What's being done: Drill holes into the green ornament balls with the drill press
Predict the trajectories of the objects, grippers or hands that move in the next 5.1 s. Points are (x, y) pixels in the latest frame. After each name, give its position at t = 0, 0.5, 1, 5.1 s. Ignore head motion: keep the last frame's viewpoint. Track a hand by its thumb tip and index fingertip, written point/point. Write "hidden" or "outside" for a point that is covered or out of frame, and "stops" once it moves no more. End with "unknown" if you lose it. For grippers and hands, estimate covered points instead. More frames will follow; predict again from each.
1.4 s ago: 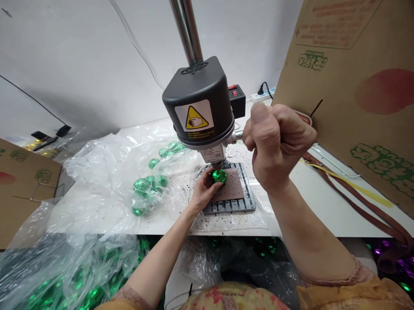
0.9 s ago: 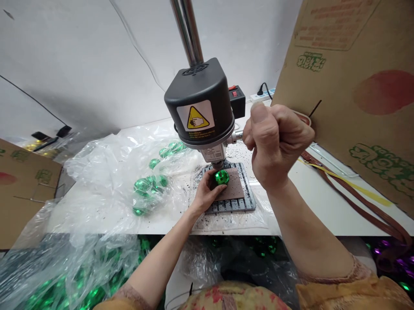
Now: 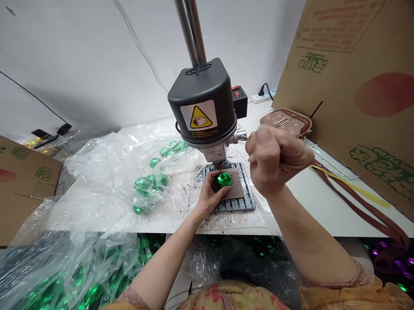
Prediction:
right hand: (259, 131)/(265, 166) (254, 146)/(269, 172) (253, 155)/(273, 177) (257, 121)/(258, 157)

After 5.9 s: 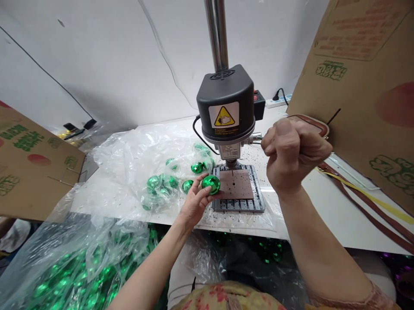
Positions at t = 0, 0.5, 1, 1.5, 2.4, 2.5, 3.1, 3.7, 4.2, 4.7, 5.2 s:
green ornament ball: (210, 184) (230, 176) (236, 177) (237, 176) (234, 175) (234, 175) (234, 177) (259, 249) hidden hidden hidden
green ornament ball: (188, 186) (188, 186) (188, 186) (188, 186) (188, 186) (188, 186) (188, 186) (188, 186) (187, 183) (226, 182) (231, 178)
left hand: (211, 184)/(208, 173) (226, 177)/(219, 173) (236, 184)/(228, 172) (240, 186)/(231, 172) (240, 186)/(232, 172) (240, 186)/(232, 172) (240, 186)/(232, 172) (255, 265)/(269, 265) (194, 188)/(197, 179) (229, 188)/(224, 172) (236, 184)/(230, 171)
right hand: (279, 122)/(272, 153) (280, 123)/(277, 156) (280, 123)/(281, 157) (278, 116)/(278, 152) (272, 148)/(287, 173) (271, 150)/(287, 174) (269, 154)/(283, 177) (278, 103)/(287, 140) (278, 105)/(278, 143) (278, 108)/(277, 145) (278, 108)/(278, 148)

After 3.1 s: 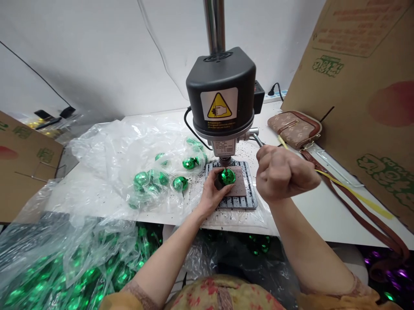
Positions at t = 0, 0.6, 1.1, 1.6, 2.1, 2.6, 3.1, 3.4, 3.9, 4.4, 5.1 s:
drill press feed lever: (261, 145) (262, 136) (260, 137) (265, 136) (270, 132) (267, 130) (265, 135) (263, 137) (262, 141) (263, 131) (263, 132)
green ornament ball: (228, 177) (251, 248) hidden hidden hidden hidden hidden hidden hidden hidden hidden
green ornament ball: (180, 183) (180, 183) (177, 181) (219, 181) (224, 177) (229, 177) (229, 177) (229, 177) (229, 177) (228, 177) hidden
left hand: (233, 184)/(225, 170) (245, 262)/(259, 261) (186, 186)/(189, 177) (222, 186)/(217, 169) (229, 182)/(223, 168) (233, 182)/(227, 167) (234, 183)/(227, 167) (233, 183)/(226, 168) (233, 183)/(226, 168) (233, 182)/(224, 168) (217, 200)/(223, 194)
right hand: (268, 153)/(281, 179) (285, 93)/(290, 138) (285, 96)/(280, 141) (285, 98)/(279, 144) (286, 98)/(280, 147) (281, 81)/(282, 136) (282, 121)/(280, 159) (280, 133)/(285, 166) (273, 148)/(288, 175) (279, 109)/(278, 152) (284, 88)/(289, 141)

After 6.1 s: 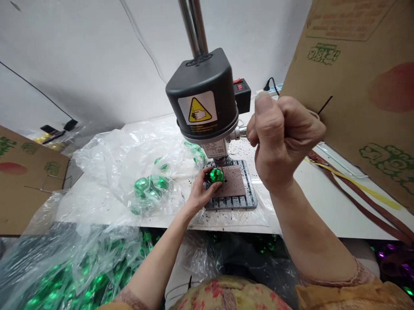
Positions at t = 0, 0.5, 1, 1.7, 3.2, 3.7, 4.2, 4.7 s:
green ornament ball: (215, 176) (223, 174) (224, 175) (220, 173) (217, 178) (261, 251) hidden hidden
left hand: (220, 181)/(213, 167) (230, 182)/(222, 167) (232, 182)/(221, 169) (232, 181)/(223, 169) (232, 182)/(223, 170) (262, 270)/(272, 266) (192, 166)/(195, 158) (193, 160)/(194, 156)
right hand: (256, 94)/(265, 144) (260, 93)/(267, 143) (253, 82)/(266, 134) (262, 131)/(270, 165) unknown

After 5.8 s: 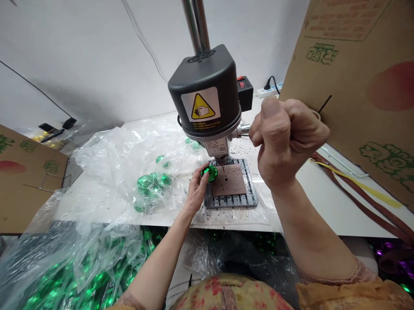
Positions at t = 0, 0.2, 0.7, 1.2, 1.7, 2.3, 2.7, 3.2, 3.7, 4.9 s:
green ornament ball: (210, 173) (212, 173) (213, 174) (217, 173) (221, 172) (224, 173) (226, 175) (226, 176) (227, 176) (263, 239)
left hand: (209, 172)/(208, 165) (208, 171)/(210, 167) (215, 178)/(216, 170) (217, 172)/(213, 165) (225, 178)/(218, 165) (228, 181)/(220, 166) (231, 181)/(222, 168) (232, 182)/(223, 168) (232, 182)/(224, 168) (264, 255)/(268, 245)
right hand: (267, 101)/(267, 143) (264, 101)/(266, 144) (264, 102)/(269, 146) (266, 101)/(271, 147) (265, 104)/(271, 149) (264, 104)/(273, 148) (264, 99)/(268, 145) (262, 116)/(268, 154) (262, 140)/(276, 167) (259, 88)/(269, 137)

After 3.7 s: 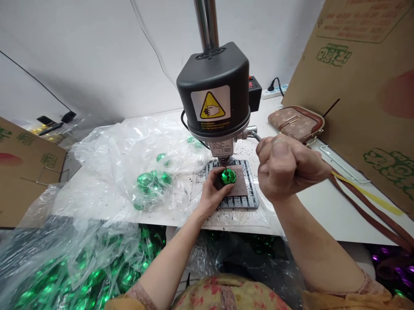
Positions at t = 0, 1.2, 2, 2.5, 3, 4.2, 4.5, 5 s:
drill press feed lever: (259, 139) (258, 134) (256, 130) (259, 125) (260, 129) (259, 136) (261, 136) (263, 134)
green ornament ball: (228, 177) (263, 241) hidden hidden hidden hidden hidden hidden
green ornament ball: hidden hidden hidden hidden (197, 160) (210, 182) (212, 177) (221, 174)
left hand: (233, 183)/(225, 169) (264, 258)/(268, 248) (202, 154)/(200, 152) unknown
right hand: (274, 143)/(284, 171) (276, 88)/(282, 140) (279, 88)/(277, 142) (279, 91)/(278, 144) (281, 95)/(276, 145) (281, 99)/(273, 146) (280, 101)/(273, 146) (283, 103)/(277, 148)

